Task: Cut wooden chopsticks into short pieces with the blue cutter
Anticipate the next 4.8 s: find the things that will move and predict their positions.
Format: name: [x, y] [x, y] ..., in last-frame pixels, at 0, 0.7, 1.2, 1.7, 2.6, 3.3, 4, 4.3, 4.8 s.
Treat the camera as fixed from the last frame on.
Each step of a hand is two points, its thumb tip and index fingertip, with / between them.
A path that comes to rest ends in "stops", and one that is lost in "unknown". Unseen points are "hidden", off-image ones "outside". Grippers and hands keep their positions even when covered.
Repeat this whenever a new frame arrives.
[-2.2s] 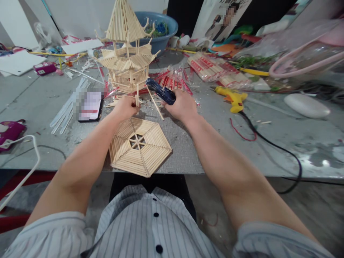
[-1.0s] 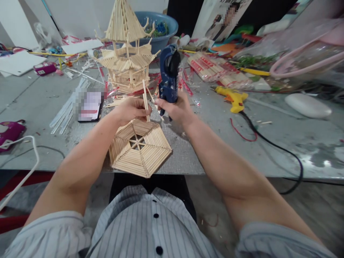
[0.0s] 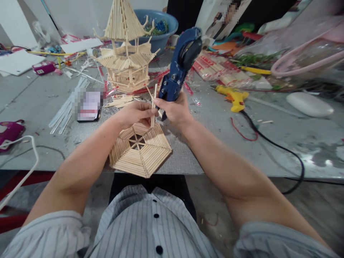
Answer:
blue cutter: [178, 70] [166, 77] [158, 88] [152, 94] [151, 95] [150, 98] [149, 98] [149, 98] [155, 107]
short wooden chopstick pieces: [154, 105] [150, 101] [135, 85] [141, 91] [142, 91] [141, 94] [141, 95] [142, 96] [135, 107]
left hand: [160, 113]/[155, 118] [153, 106]/[146, 111] [135, 97]/[130, 103] [138, 99]/[138, 103] [137, 99]/[137, 101] [138, 102]/[135, 105] [138, 102]/[136, 105] [138, 103]/[136, 105] [136, 107]/[135, 109]
right hand: [152, 100]/[157, 98] [156, 98]/[158, 93] [161, 104]/[165, 89] [160, 108]/[160, 93] [160, 108]/[161, 100] [158, 108]/[162, 103] [158, 108]/[161, 104] [157, 108]/[162, 104] [145, 94]/[156, 115]

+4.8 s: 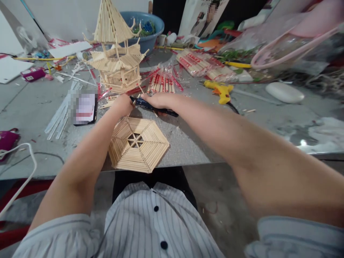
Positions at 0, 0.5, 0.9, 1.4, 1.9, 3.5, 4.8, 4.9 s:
blue cutter: [149, 106] [150, 106] [150, 106] [152, 103] [164, 97] [167, 91] stops
short wooden chopstick pieces: [131, 108] [130, 110] [129, 111] [128, 109] [124, 104] hidden [115, 89] [115, 89]
left hand: [132, 107]/[130, 109] [132, 108]/[132, 111] [132, 108]/[132, 111] [131, 107]/[131, 110] [127, 103]/[124, 104] unknown
right hand: [139, 95]/[151, 113] [139, 95]/[150, 112] [140, 95]/[151, 109] [146, 89]/[153, 111] [160, 100]/[157, 106] [167, 97]/[159, 98] [167, 97]/[161, 98] [167, 97]/[162, 98]

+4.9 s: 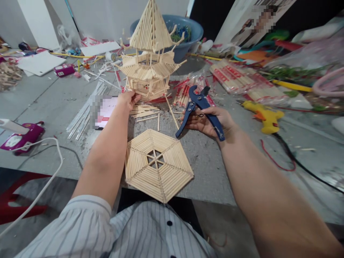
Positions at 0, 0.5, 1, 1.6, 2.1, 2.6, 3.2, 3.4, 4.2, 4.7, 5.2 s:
short wooden chopstick pieces: [139, 93] [137, 101] hidden hidden hidden hidden hidden hidden hidden hidden hidden
long wooden chopstick: [171, 113] [171, 113] [171, 113] [167, 110] [169, 104] [110, 82] [113, 87] [117, 88] [119, 89] stops
left hand: [135, 91]/[135, 88] [136, 96]/[136, 96] [158, 107]/[153, 106] [170, 117]/[165, 110] [158, 111]/[163, 112] [126, 86]/[128, 87] [130, 90]/[132, 90] [129, 90]/[130, 89] [130, 92]/[131, 92] [131, 92]/[132, 91] [134, 93]/[135, 92]

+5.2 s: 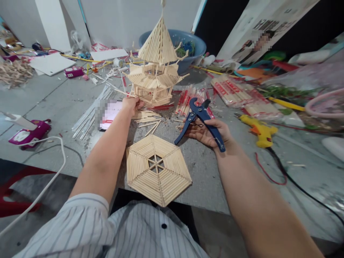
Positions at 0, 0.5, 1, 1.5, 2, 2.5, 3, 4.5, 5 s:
left hand: [139, 98]/[140, 98] [139, 98]/[139, 98] [138, 98]/[137, 99] [139, 98]/[138, 99] [140, 99]/[139, 99] [139, 99]/[138, 99] [139, 99]/[134, 97] stops

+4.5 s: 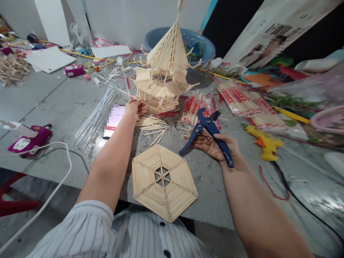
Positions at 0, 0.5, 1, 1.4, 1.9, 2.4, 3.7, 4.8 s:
blue cutter: [207, 129] [207, 129] [207, 129] [207, 129] [207, 129] [207, 129] [208, 129] [186, 121]
long wooden chopstick: [132, 97] [132, 97] [132, 97] [132, 97] [132, 97] [133, 97] [128, 98] [193, 107]
left hand: [140, 100]/[138, 100] [139, 100]/[138, 101] [139, 100]/[139, 101] [140, 101]/[139, 101] [141, 101]/[140, 101] [142, 102]/[140, 101] [137, 99]/[135, 101] [176, 119]/[172, 124]
right hand: [211, 135]/[198, 134] [211, 135]/[197, 132] [211, 135]/[197, 133] [211, 135]/[197, 133] [211, 135]/[197, 133] [212, 135]/[199, 133] [212, 135]/[197, 133] [187, 138]/[187, 119]

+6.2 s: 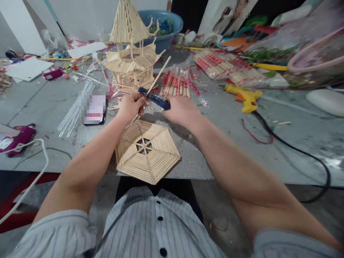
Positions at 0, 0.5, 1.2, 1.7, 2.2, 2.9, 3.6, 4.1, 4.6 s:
blue cutter: [155, 99] [182, 104] [188, 114] [187, 113] [185, 113] [193, 96] [193, 99] stops
long wooden chopstick: [155, 80] [163, 93] [166, 103] [166, 104] [164, 102] [120, 87] [124, 90] stops
left hand: [147, 97]/[145, 104] [162, 95]/[159, 101] [161, 107]/[161, 109] [162, 108]/[161, 106] [160, 107]/[161, 108] [122, 81]/[123, 83] [122, 90]/[124, 89] [123, 89]/[125, 86] [123, 89]/[124, 86]
right hand: [163, 113]/[161, 109] [172, 113]/[176, 112] [180, 95]/[184, 115] [178, 96]/[182, 115] [179, 95]/[179, 116] [205, 83]/[180, 101] [202, 87]/[178, 102] stops

